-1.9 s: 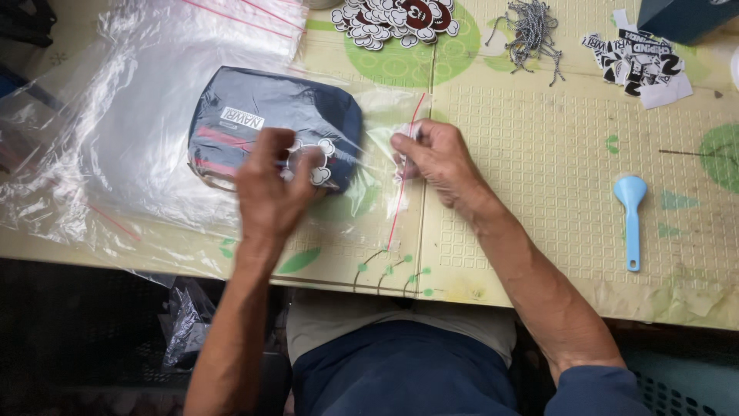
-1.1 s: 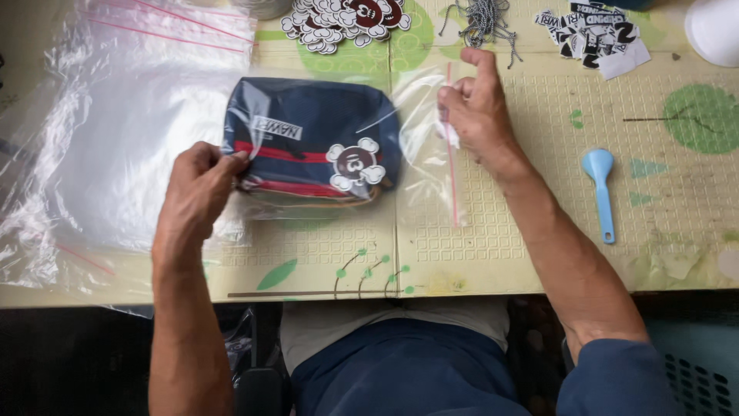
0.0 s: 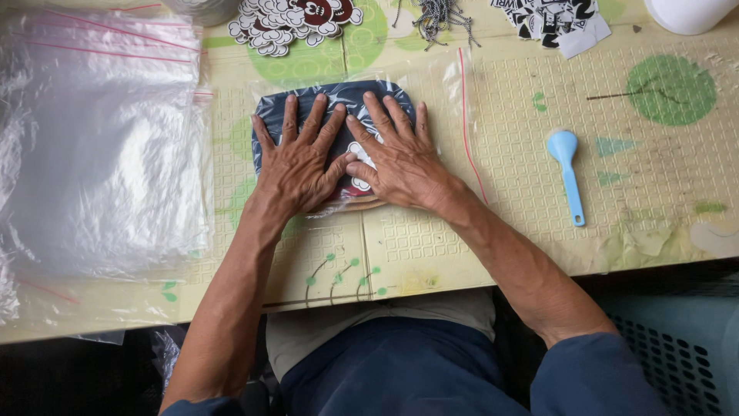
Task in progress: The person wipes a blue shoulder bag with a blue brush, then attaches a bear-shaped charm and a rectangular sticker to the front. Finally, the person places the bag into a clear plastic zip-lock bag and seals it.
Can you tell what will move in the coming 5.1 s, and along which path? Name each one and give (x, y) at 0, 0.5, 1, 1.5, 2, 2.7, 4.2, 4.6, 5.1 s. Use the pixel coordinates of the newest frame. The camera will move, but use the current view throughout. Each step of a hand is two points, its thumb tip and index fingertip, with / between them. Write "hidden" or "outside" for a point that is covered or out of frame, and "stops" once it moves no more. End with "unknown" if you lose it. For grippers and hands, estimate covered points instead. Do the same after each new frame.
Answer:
clear plastic zip-lock bag: (364, 141) (375, 147) (379, 153) stops
left hand: (353, 157)/(343, 109) (385, 96)/(371, 73) (435, 60)/(442, 58) (420, 60)/(443, 61) (456, 61)/(444, 63) (436, 56)/(449, 63) (455, 60)/(447, 67) (444, 61)/(451, 68) (452, 61)/(451, 71)
right hand: (345, 170)/(349, 122) (446, 82)/(469, 54) (459, 76)/(473, 55) (467, 49)/(475, 34) (461, 52)/(475, 42) (462, 71)/(475, 61) (466, 111)/(485, 105) (467, 126)/(487, 120) (478, 137)/(492, 135)

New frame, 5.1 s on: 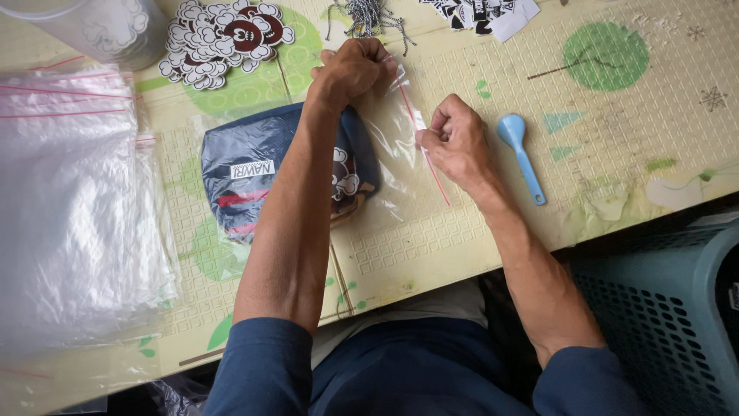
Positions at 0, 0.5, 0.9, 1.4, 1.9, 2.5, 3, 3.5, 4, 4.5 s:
right hand: (425, 136)/(437, 132) (428, 151)/(448, 150) (434, 158)/(450, 158) (439, 169)/(455, 167) (442, 181)/(459, 176) (445, 187)/(462, 184) (447, 195)/(462, 194) (398, 64)/(406, 58) (393, 65)/(405, 57) (395, 76)/(401, 67)

